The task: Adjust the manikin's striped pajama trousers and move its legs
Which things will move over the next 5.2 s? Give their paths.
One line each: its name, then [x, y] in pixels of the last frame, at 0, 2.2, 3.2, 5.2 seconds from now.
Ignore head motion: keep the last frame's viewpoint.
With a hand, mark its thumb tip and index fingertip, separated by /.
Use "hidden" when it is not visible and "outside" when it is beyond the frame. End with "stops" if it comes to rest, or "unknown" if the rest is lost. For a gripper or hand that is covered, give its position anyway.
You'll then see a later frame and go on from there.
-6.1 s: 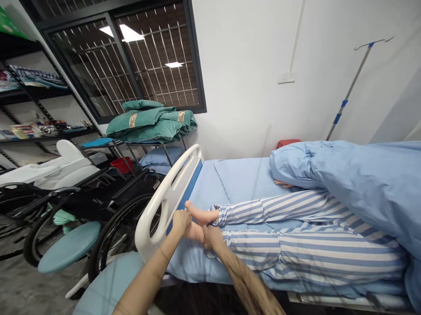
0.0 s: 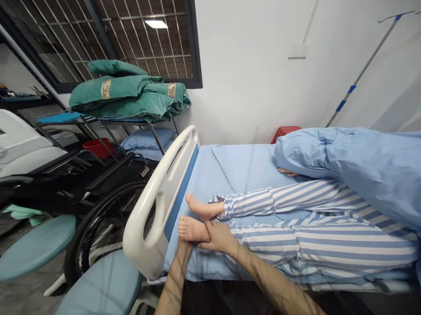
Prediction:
blue-and-white striped pajama trousers: [316, 229] [309, 231] [301, 226] [313, 226]
left hand: [181, 219]/[187, 221] [230, 242]/[229, 231] [232, 219]/[230, 206] outside

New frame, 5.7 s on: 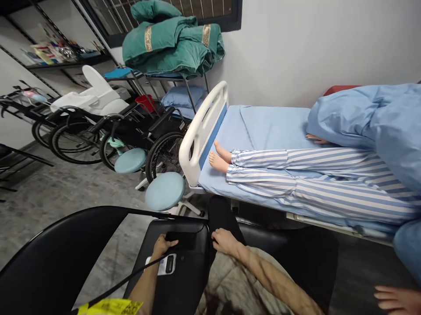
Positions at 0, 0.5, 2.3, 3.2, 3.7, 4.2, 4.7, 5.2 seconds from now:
black smartphone: [181, 241] [190, 246] [198, 255] [200, 251] [201, 251] [201, 249] stops
left hand: [176, 239]/[171, 238] [191, 243]/[185, 241] [185, 233]/[189, 232] unknown
right hand: [215, 242]/[213, 242] [197, 237]/[192, 263] unknown

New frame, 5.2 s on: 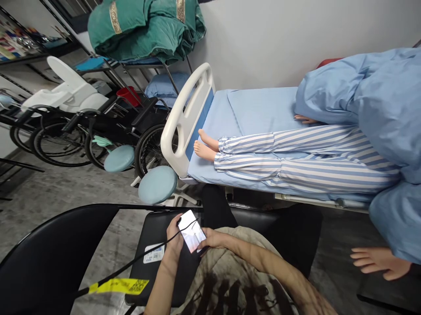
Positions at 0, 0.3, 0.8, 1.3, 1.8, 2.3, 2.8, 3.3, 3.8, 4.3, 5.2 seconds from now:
left hand: [181, 216]/[181, 214] [180, 216]/[182, 214] [181, 216]/[182, 214] [182, 215]/[183, 213] [184, 214]/[185, 209] [183, 214]/[184, 210] [183, 214]/[185, 209] [184, 214]/[187, 211] [186, 215]/[188, 212] [190, 231]/[190, 216] [193, 236]/[191, 218]
right hand: [196, 251]/[193, 238] [195, 244]/[191, 241] [196, 241]/[193, 240] [195, 237]/[195, 238] [197, 229]/[195, 236] [196, 245]/[194, 238] [194, 243]/[194, 239] [200, 253]/[194, 239] [198, 245]/[196, 237] [199, 245]/[196, 239] [202, 245]/[197, 238]

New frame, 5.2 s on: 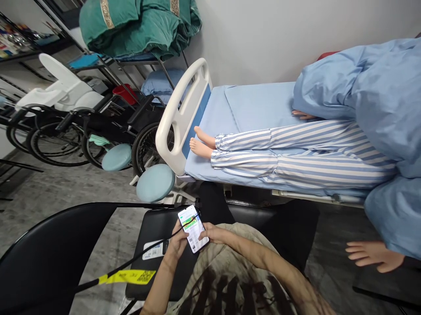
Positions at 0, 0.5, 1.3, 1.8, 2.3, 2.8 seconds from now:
left hand: [190, 233]/[187, 215] [191, 232]/[188, 215] [189, 229]/[188, 212] [188, 230]/[188, 213] [189, 230]/[188, 212] [196, 221]/[190, 214]

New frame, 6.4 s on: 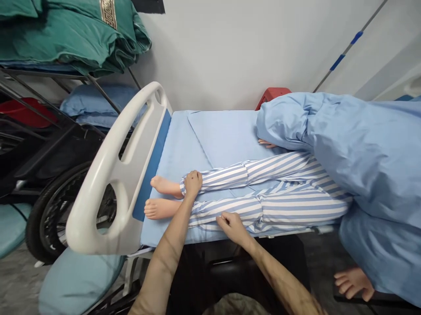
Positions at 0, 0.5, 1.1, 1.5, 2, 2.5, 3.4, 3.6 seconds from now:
left hand: [198, 173]/[200, 177] [199, 173]/[200, 176] [207, 169]/[209, 174] [208, 167]/[211, 174] [216, 163]/[219, 169] [218, 158]/[222, 165] [230, 156]/[232, 163] [239, 150]/[241, 157]
right hand: [217, 216]/[227, 224] [201, 169]/[204, 177] [208, 162]/[213, 169] [216, 165]/[217, 171] [221, 160]/[225, 167] [229, 158]/[234, 163] [236, 155]/[242, 162] [240, 152]/[243, 158]

